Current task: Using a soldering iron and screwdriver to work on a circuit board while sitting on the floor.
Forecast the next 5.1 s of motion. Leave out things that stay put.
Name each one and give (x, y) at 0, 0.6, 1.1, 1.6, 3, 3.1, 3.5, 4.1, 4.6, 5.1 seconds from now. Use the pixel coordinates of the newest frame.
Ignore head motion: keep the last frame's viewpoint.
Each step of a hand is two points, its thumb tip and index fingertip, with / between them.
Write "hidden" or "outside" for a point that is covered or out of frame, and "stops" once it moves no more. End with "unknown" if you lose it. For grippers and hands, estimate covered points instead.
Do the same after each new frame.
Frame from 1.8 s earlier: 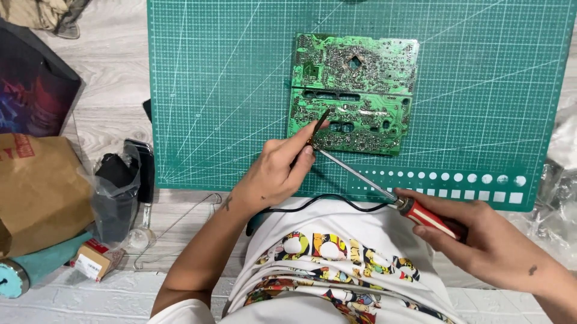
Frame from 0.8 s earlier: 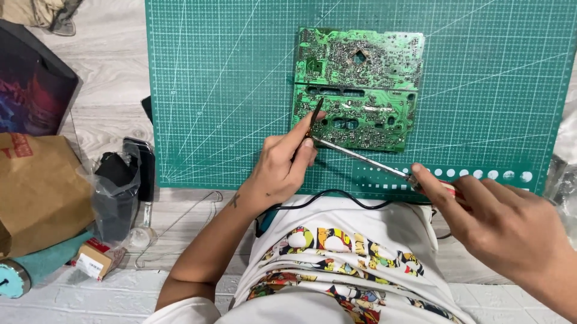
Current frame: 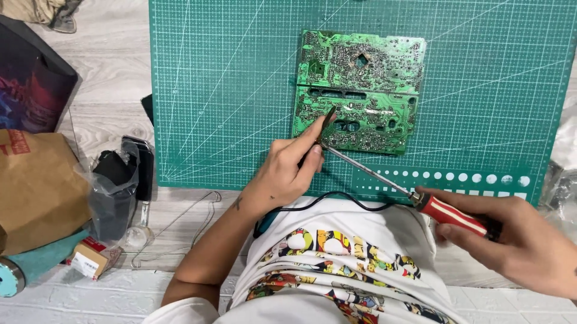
screwdriver with red and white striped handle: (417, 197) (413, 186) (413, 180) (415, 189) (401, 183) (401, 184) (396, 191) (374, 181) stops
teal and black soldering iron: (303, 160) (303, 157) (302, 157) (303, 157) (297, 176) (294, 178) (284, 169) (274, 148) (278, 152) (279, 153)
left hand: (317, 148)/(329, 113) (316, 142)/(319, 107) (315, 146)/(317, 109) (320, 149)/(330, 103) (311, 143)/(318, 117) (310, 145)/(316, 117) (304, 151)/(305, 116) (290, 129)/(285, 95) (295, 134)/(291, 115) (295, 134)/(291, 122)
right hand: (447, 234)/(428, 202) (447, 214)/(429, 174) (445, 197)/(425, 167) (451, 217)/(438, 175) (423, 219)/(414, 189) (425, 223)/(415, 190) (419, 227)/(409, 196) (394, 217)/(387, 188) stops

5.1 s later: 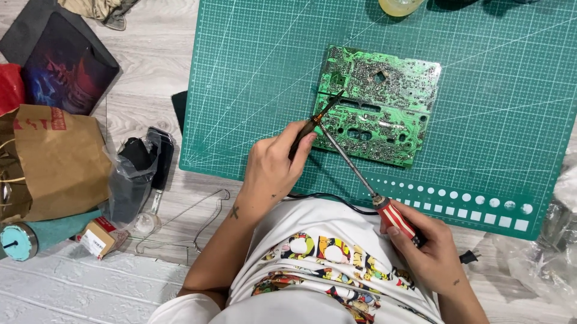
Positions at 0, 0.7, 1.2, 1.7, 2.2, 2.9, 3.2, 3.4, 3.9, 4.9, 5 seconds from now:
screwdriver with red and white striped handle: (376, 197) (377, 197) (379, 197) (377, 197) (379, 197) (375, 198) (376, 198) (376, 199) (376, 201) (402, 220) (409, 221)
teal and black soldering iron: (293, 152) (293, 152) (292, 152) (291, 153) (289, 152) (289, 154) (289, 154) (289, 155) (289, 156) (313, 160) (313, 159)
left hand: (310, 136)/(309, 125) (310, 135)/(307, 136) (310, 135)/(307, 135) (309, 136)/(307, 137) (309, 134)/(306, 137) (308, 137)/(307, 140) (309, 137)/(306, 139) (307, 138)/(307, 141) (311, 139)/(306, 144) (328, 148)/(317, 151) (327, 147)/(318, 149)
right hand: (392, 232)/(387, 203) (393, 232)/(389, 202) (395, 231)/(391, 203) (395, 233)/(389, 205) (394, 232)/(390, 204) (392, 234)/(387, 205) (392, 233)/(387, 204) (392, 234)/(387, 203) (393, 235)/(386, 206) (448, 306)/(439, 233) (452, 299)/(463, 245)

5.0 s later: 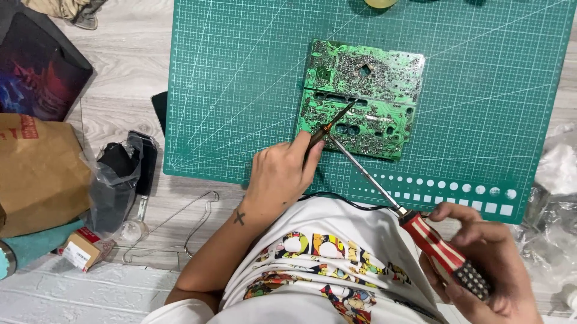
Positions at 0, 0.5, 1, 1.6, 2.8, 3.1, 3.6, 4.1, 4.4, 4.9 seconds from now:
screwdriver with red and white striped handle: (402, 213) (401, 214) (389, 227) (394, 223) (411, 193) (407, 187) (407, 187) (406, 192) (406, 185) (401, 169)
teal and black soldering iron: (303, 156) (300, 162) (298, 164) (302, 165) (300, 154) (298, 152) (297, 151) (298, 156) (296, 156) (290, 150)
left hand: (316, 143)/(308, 145) (320, 153)/(319, 139) (320, 158)/(317, 164) (330, 154)/(319, 160) (321, 142)/(323, 145) (318, 139)/(320, 141) (316, 139)/(319, 142) (319, 143)/(317, 151) (315, 138)/(317, 143) (308, 134)/(311, 136)
right hand: (447, 289)/(457, 236) (434, 260)/(416, 219) (412, 259)/(394, 233) (417, 256)/(394, 228) (437, 225)/(417, 194) (434, 217)/(421, 182) (428, 209)/(424, 170) (435, 226)/(418, 189) (433, 220)/(423, 181) (426, 193)/(414, 155)

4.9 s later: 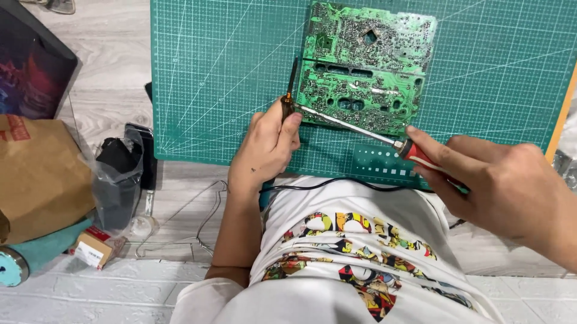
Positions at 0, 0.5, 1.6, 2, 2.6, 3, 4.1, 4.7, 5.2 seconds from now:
screwdriver with red and white striped handle: (398, 145) (411, 118) outside (560, 75) outside outside outside (410, 165) (400, 167)
teal and black soldering iron: (280, 135) (274, 138) (207, 132) (214, 143) (201, 123) (182, 122) (233, 145) (286, 146) (287, 143)
green cutting mat: (366, 41) (366, 41) (361, 5) (356, 13) (354, 16) (343, 19) (343, 31) stops
left hand: (297, 116)/(301, 118) (290, 117)/(294, 129) (162, 63)/(184, 78) (174, 69)/(199, 92) (163, 61)/(188, 80) (141, 76)/(164, 85) (221, 98)/(241, 110) (301, 119)/(315, 129) (306, 116)/(320, 123)
right hand: (427, 167)/(412, 129) (484, 114)/(442, 93) (515, 117)/(543, 118) (504, 120)/(535, 112) (547, 124)/(562, 121) (561, 115)/(576, 118) outside (422, 191)/(427, 153) (411, 194)/(413, 154)

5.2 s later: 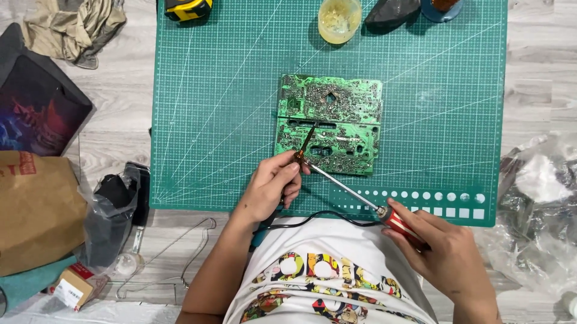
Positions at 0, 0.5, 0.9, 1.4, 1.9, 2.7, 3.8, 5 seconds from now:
screwdriver with red and white striped handle: (380, 211) (380, 211) (382, 211) (382, 211) (381, 212) (385, 213) (399, 222) (402, 226)
teal and black soldering iron: (280, 189) (281, 190) (280, 190) (281, 190) (282, 190) (290, 188) (297, 188) (301, 193)
left hand: (296, 166)/(309, 172) (300, 166)/(312, 173) (300, 167)/(311, 173) (301, 167)/(311, 173) (303, 168)/(309, 177) (310, 169)/(314, 130) (327, 148)/(346, 140) (336, 136)/(352, 166)
right hand: (391, 236)/(389, 199) (395, 237)/(393, 200) (396, 233)/(396, 202) (398, 233)/(398, 203) (395, 239)/(390, 204) (416, 246)/(394, 215) (430, 261)/(412, 222) (433, 264)/(417, 231)

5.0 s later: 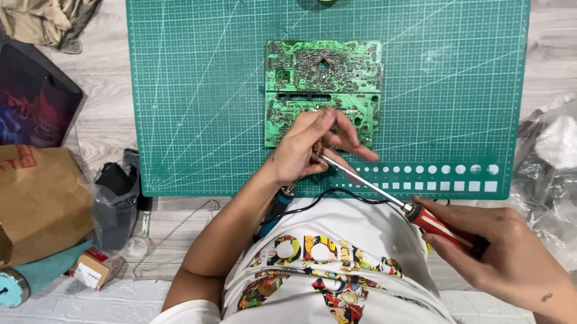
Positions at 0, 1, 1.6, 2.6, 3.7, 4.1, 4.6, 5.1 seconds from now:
screwdriver with red and white striped handle: (407, 208) (406, 198) (508, 149) (457, 100) stops
teal and black soldering iron: (294, 176) (296, 172) (268, 185) hidden hidden hidden hidden hidden
left hand: (328, 111)/(349, 144) (324, 103)/(339, 135) (178, 134)/(156, 60) (178, 167)/(215, 65) (178, 180)/(222, 66) (178, 157)/(227, 61) (240, 137)/(285, 67) (266, 143)/(330, 85)
right hand: (441, 245)/(425, 210) (433, 221)/(423, 191) (528, 188)/(532, 144) (272, 241)/(254, 185) (276, 295)/(252, 281) (307, 228)/(298, 143) (271, 271)/(247, 199) (287, 290)/(246, 206)

